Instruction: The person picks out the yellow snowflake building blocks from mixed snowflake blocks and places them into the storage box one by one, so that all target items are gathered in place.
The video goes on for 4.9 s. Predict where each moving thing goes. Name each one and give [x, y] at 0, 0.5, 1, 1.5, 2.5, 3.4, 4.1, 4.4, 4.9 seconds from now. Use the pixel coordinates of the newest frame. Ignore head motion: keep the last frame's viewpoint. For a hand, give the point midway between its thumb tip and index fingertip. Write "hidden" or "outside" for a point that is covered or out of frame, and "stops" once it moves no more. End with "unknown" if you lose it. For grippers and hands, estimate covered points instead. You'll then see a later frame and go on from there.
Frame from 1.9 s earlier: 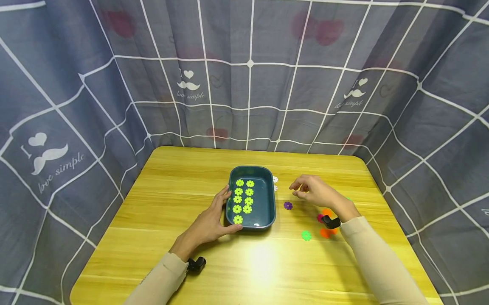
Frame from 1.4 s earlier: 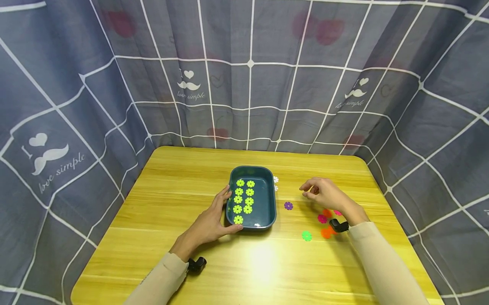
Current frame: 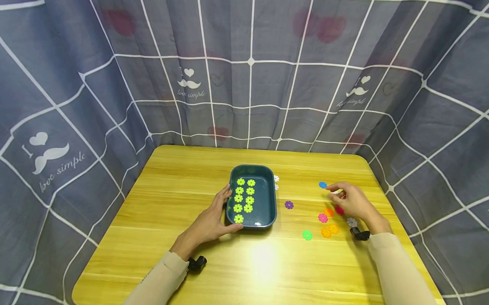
yellow snowflake block: hidden [338, 200] [338, 200] [338, 200] [338, 200] [338, 200] [337, 199] [331, 197] [316, 193]
right hand: [328, 194] [338, 195] [342, 200] [340, 202] [339, 202] [339, 203] [337, 202] [331, 201] [316, 196]

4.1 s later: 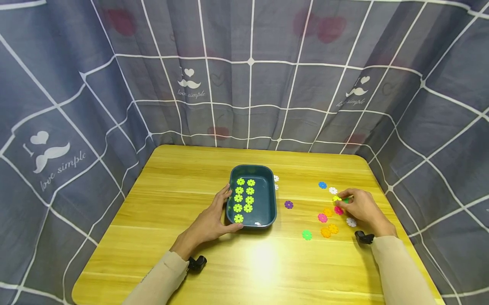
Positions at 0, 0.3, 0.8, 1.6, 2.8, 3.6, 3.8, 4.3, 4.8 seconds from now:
yellow snowflake block: [336, 199] [331, 197] [316, 193] [290, 185] [265, 187] [256, 200] [254, 202] [251, 206] [249, 211]
right hand: [336, 202] [330, 201] [316, 196] [288, 188] [262, 191] [254, 203] [252, 206] [248, 212] [248, 217]

